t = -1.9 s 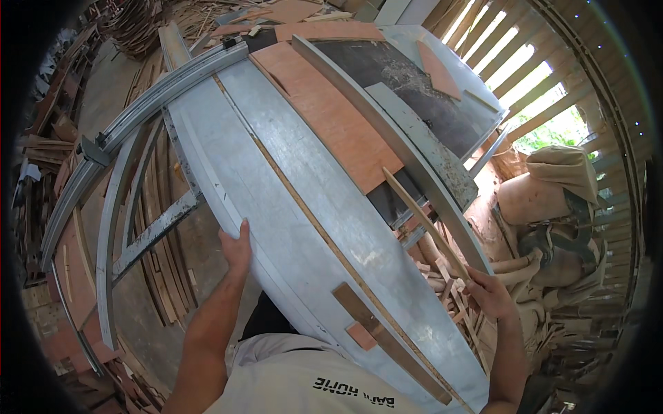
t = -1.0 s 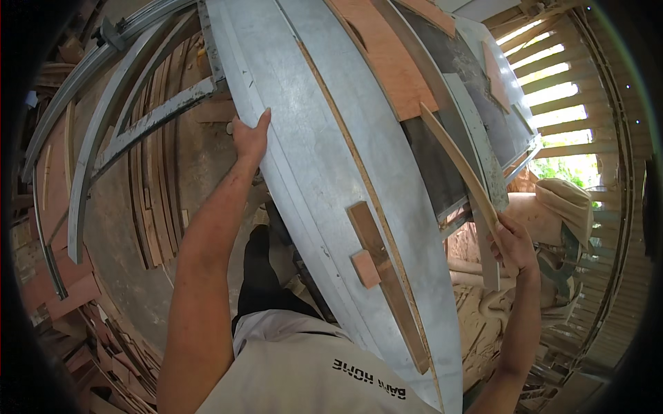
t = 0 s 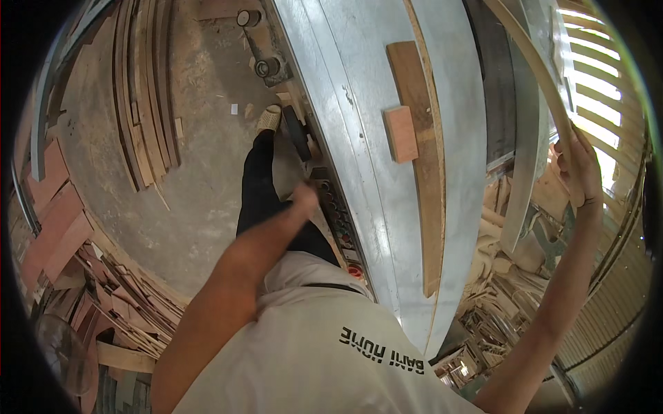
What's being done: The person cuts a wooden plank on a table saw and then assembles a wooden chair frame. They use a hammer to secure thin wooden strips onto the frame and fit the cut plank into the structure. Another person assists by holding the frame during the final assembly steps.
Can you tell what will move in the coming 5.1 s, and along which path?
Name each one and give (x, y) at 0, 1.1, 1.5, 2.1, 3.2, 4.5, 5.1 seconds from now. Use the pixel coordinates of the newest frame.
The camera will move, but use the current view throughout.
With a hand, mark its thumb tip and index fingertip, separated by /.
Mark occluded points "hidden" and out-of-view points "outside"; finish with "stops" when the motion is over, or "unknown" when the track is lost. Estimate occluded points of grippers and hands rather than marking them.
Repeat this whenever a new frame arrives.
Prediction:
thin wooden push stick: (544, 78) outside outside (278, 39) hidden hidden hidden
left hand: (310, 175)/(312, 177) (316, 113)/(311, 104) (302, 114)/(307, 117) (161, 169)/(167, 171) unknown
right hand: (573, 130)/(564, 120) outside (426, 9)/outside (295, 105)/(304, 96) unknown

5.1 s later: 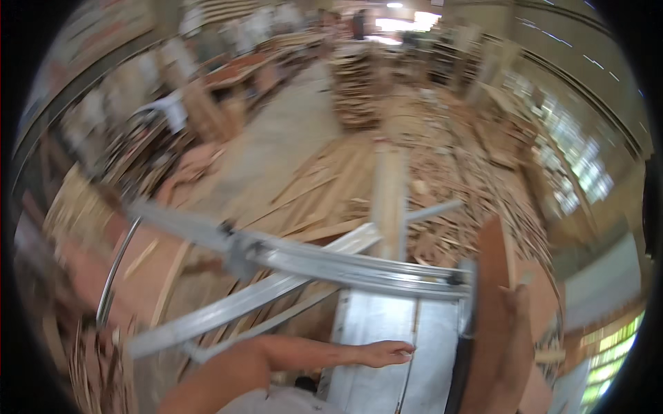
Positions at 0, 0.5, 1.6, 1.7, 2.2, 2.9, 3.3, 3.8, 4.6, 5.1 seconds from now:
long reddish plywood panel: (490, 310) hidden (100, 325) (95, 310) (101, 260) (141, 182) (181, 145) (231, 102) (286, 70) (290, 53)
left hand: (409, 359)/(413, 349) (219, 329)/(229, 321) (75, 360)/(81, 362) (65, 340)/(68, 344) (83, 266)/(83, 263) (124, 194)/(123, 201) (169, 143)/(167, 149) (209, 111)/(207, 115) (277, 60)/(274, 63) (284, 48)/(281, 51)

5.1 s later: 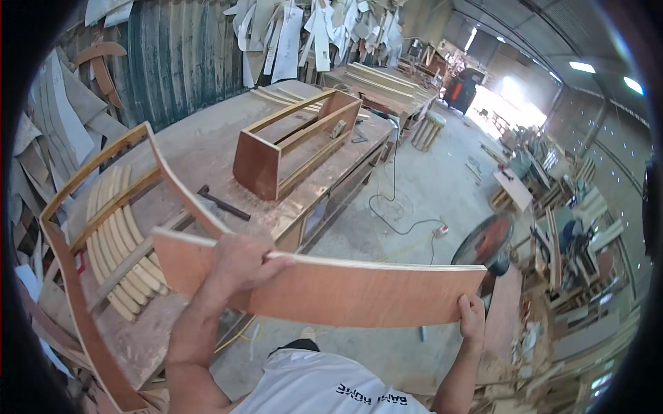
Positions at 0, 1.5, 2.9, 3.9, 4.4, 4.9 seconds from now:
long reddish plywood panel: (326, 290) (293, 147) (299, 144) (301, 140) (309, 145) (281, 166)
left hand: (293, 260)/(271, 258) (300, 104)/(289, 119) (329, 128)/(309, 109) (343, 115)/(317, 103) (345, 120)/(325, 105) (344, 118)/(330, 105)
right hand: (467, 293)/(456, 297) (355, 94)/(351, 99) (340, 101)/(338, 107) (341, 103)/(339, 104) (344, 112)/(340, 116) (345, 103)/(340, 108)

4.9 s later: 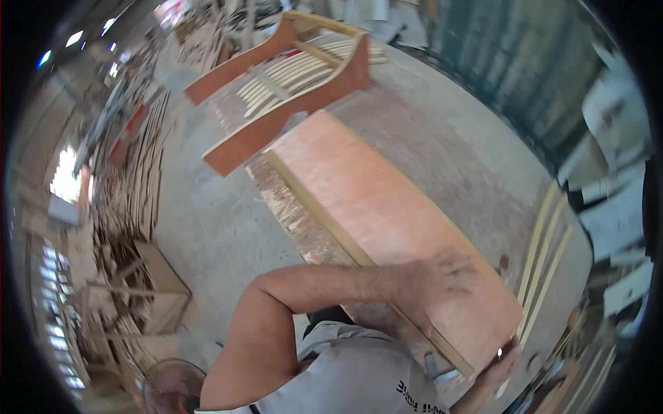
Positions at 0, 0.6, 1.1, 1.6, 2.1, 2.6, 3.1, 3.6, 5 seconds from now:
long reddish plywood panel: (388, 223) (458, 253) (415, 267) (429, 238) (429, 238) (436, 239) (430, 246) (430, 253) (433, 262)
dark claw hammer: (314, 127) (314, 127) (314, 127) (268, 80) outside (508, 386) (506, 349) (522, 329) (526, 327)
left hand: (428, 328)/(470, 294) (301, 210)/(304, 218) (322, 172)/(321, 170) (287, 121)/(294, 108) (420, 342)/(424, 332) (456, 318)/(457, 301) (457, 312)/(456, 296) (456, 314)/(452, 294) (455, 315)/(450, 297)
right hand: (518, 348)/(513, 338) (532, 357)/(536, 358) (498, 365)/(509, 363) (437, 299)/(463, 291) outside/(498, 413) (495, 392)/(495, 387) (502, 358)/(500, 350) (522, 336)/(517, 329) (525, 335)/(524, 328)

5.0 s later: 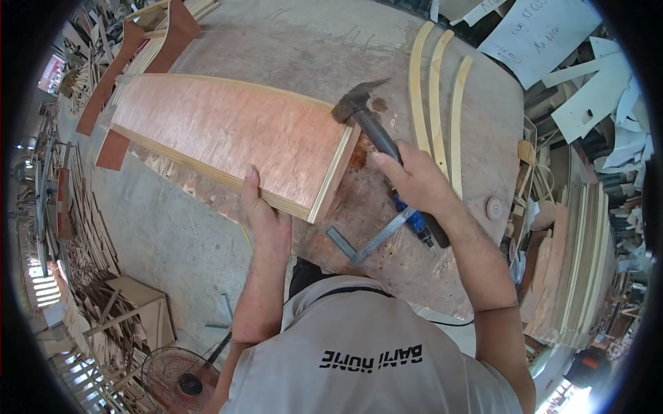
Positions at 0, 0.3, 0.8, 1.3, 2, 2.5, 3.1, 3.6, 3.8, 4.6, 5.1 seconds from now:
long reddish plywood panel: (230, 135) (232, 134) (231, 136) (237, 133) (236, 136) (235, 132) (218, 121) (197, 104) (161, 114) (134, 109) (138, 108)
dark claw hammer: (387, 152) (391, 146) (389, 153) (360, 211) (356, 215) (363, 220) (386, 205) (203, 61) (176, 61) (133, 75) (123, 61)
left hand: (252, 169)/(263, 158) (253, 170)/(261, 158) (253, 169)/(261, 157) (256, 170)/(260, 160) (256, 170)/(259, 161) (258, 170)/(261, 162) (232, 168)/(242, 163) (143, 104)/(154, 105) (137, 119)/(145, 117) (133, 115)/(140, 114) (138, 115)/(142, 116)
right hand: (380, 158)/(388, 154) (382, 156)/(390, 154) (380, 159)/(384, 156) (363, 242)/(370, 217) (363, 242)/(367, 219) (370, 246)/(374, 225) (376, 221)/(370, 208) (165, 74)/(175, 69) (144, 71)/(152, 66) (107, 97)/(126, 87) (101, 89)/(113, 82)

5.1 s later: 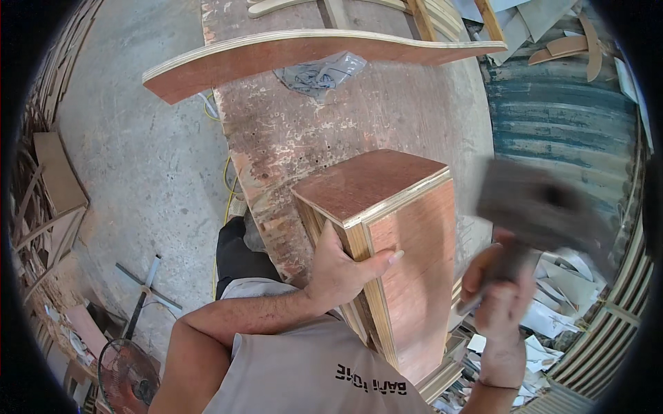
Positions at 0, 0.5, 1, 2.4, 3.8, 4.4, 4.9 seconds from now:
long reddish plywood panel: (416, 285) (417, 296) (419, 267) (420, 259) (419, 251) (414, 253) (422, 252)
dark claw hammer: (513, 254) (437, 247) (487, 244) (466, 241) (482, 243) (543, 261) (510, 255)
left hand: (390, 253)/(368, 214) (384, 252)/(365, 215) (377, 242)/(366, 219) (371, 250)/(358, 224) (370, 247)/(355, 222) (366, 247)/(351, 224) (371, 248)/(358, 220)
right hand: (494, 280)/(484, 247) (444, 273)/(449, 243) (490, 248)/(481, 234) (468, 246)/(459, 235) (481, 253)/(473, 246) (548, 265)/(531, 247) (520, 255)/(505, 243)

